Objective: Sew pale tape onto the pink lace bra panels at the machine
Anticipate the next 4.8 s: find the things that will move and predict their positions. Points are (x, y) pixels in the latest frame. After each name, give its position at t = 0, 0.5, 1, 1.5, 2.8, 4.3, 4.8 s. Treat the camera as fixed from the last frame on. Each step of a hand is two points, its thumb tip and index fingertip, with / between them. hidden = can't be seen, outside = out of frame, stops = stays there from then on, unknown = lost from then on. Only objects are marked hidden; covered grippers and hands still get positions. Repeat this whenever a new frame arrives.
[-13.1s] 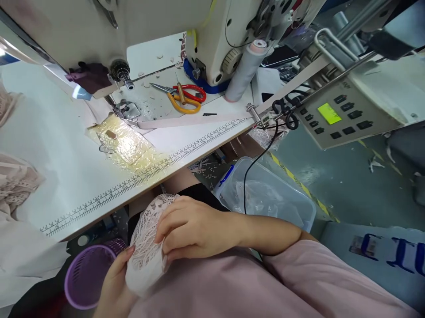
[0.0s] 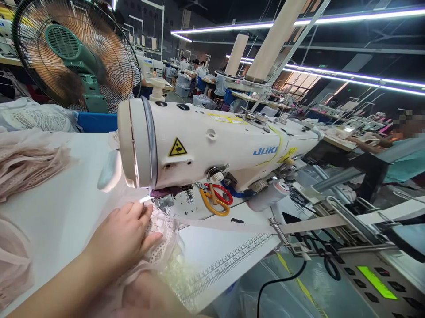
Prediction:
pink lace bra panel: (149, 252) (131, 260) (122, 273) (123, 273) (124, 271) (118, 267) (128, 266)
long pale tape: (222, 225) (222, 225) (230, 232) (226, 231) (227, 233) (221, 229) (221, 229)
left hand: (156, 231)/(150, 208) (129, 232)/(150, 214) (137, 263)/(155, 248) (147, 267)/(160, 251) (139, 227)/(157, 221) (120, 211)/(126, 210) (122, 230)/(145, 211)
right hand: outside/(98, 312) outside (172, 239)/(166, 233) (177, 277)/(174, 260) (162, 241)/(162, 234) (147, 282)/(141, 268) (170, 255)/(164, 262)

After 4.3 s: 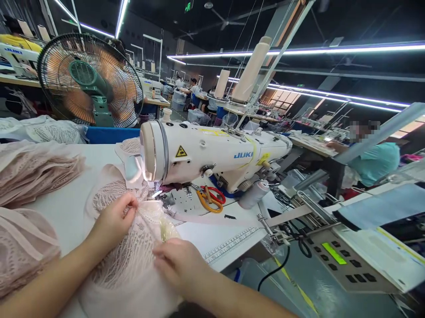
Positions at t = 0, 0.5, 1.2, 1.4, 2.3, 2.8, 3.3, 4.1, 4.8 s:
pink lace bra panel: (133, 252) (139, 255) (140, 248) (139, 245) (143, 235) (140, 227) (143, 240) (145, 231) (138, 214)
left hand: (133, 206)/(137, 207) (134, 223)/(151, 209) (140, 212)/(152, 203) (140, 207)/(149, 204) (149, 250)/(157, 219) (146, 244)/(162, 236) (133, 223)/(153, 218) (154, 223)/(158, 216) (148, 247)/(165, 239)
right hand: (156, 263)/(151, 254) (175, 243)/(170, 249) (174, 235)/(172, 241) (172, 230)/(164, 230) (165, 228)/(163, 224) (175, 238)/(169, 230) (178, 234)/(163, 215) (184, 239)/(172, 233) (190, 246)/(180, 244)

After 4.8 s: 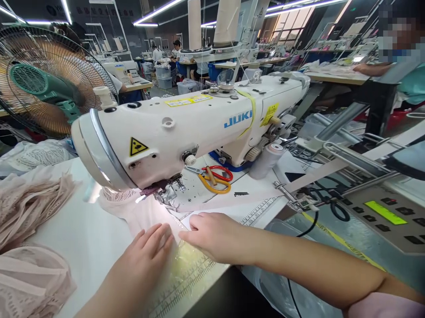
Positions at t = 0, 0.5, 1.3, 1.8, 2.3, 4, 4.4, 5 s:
pink lace bra panel: (143, 217) (135, 208) (119, 200) (121, 201) (115, 170) (112, 168) stops
pink lace bra panel: (33, 283) (33, 283) (33, 283) (33, 283) (33, 283) hidden outside outside
long pale tape: (229, 206) (229, 202) (230, 201) (230, 202) (241, 208) (231, 204) stops
left hand: (154, 253)/(172, 239) (146, 238)/(167, 228) (133, 214)/(154, 209) (120, 214)/(130, 206) (127, 193)/(121, 186) unknown
right hand: (199, 240)/(188, 240) (189, 231)/(177, 226) (185, 231)/(164, 208) (186, 235)/(178, 227) (184, 229)/(173, 225) unknown

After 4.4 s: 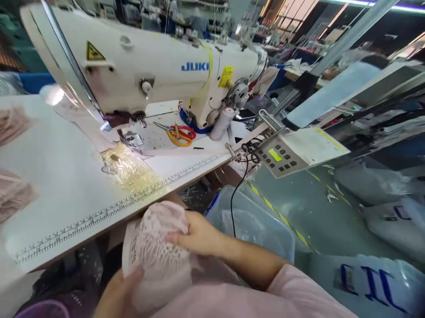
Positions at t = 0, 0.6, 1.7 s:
pink lace bra panel: (158, 252) (151, 247) (162, 226)
right hand: (167, 242)/(171, 232) (170, 257)/(170, 252) (161, 255)/(162, 257)

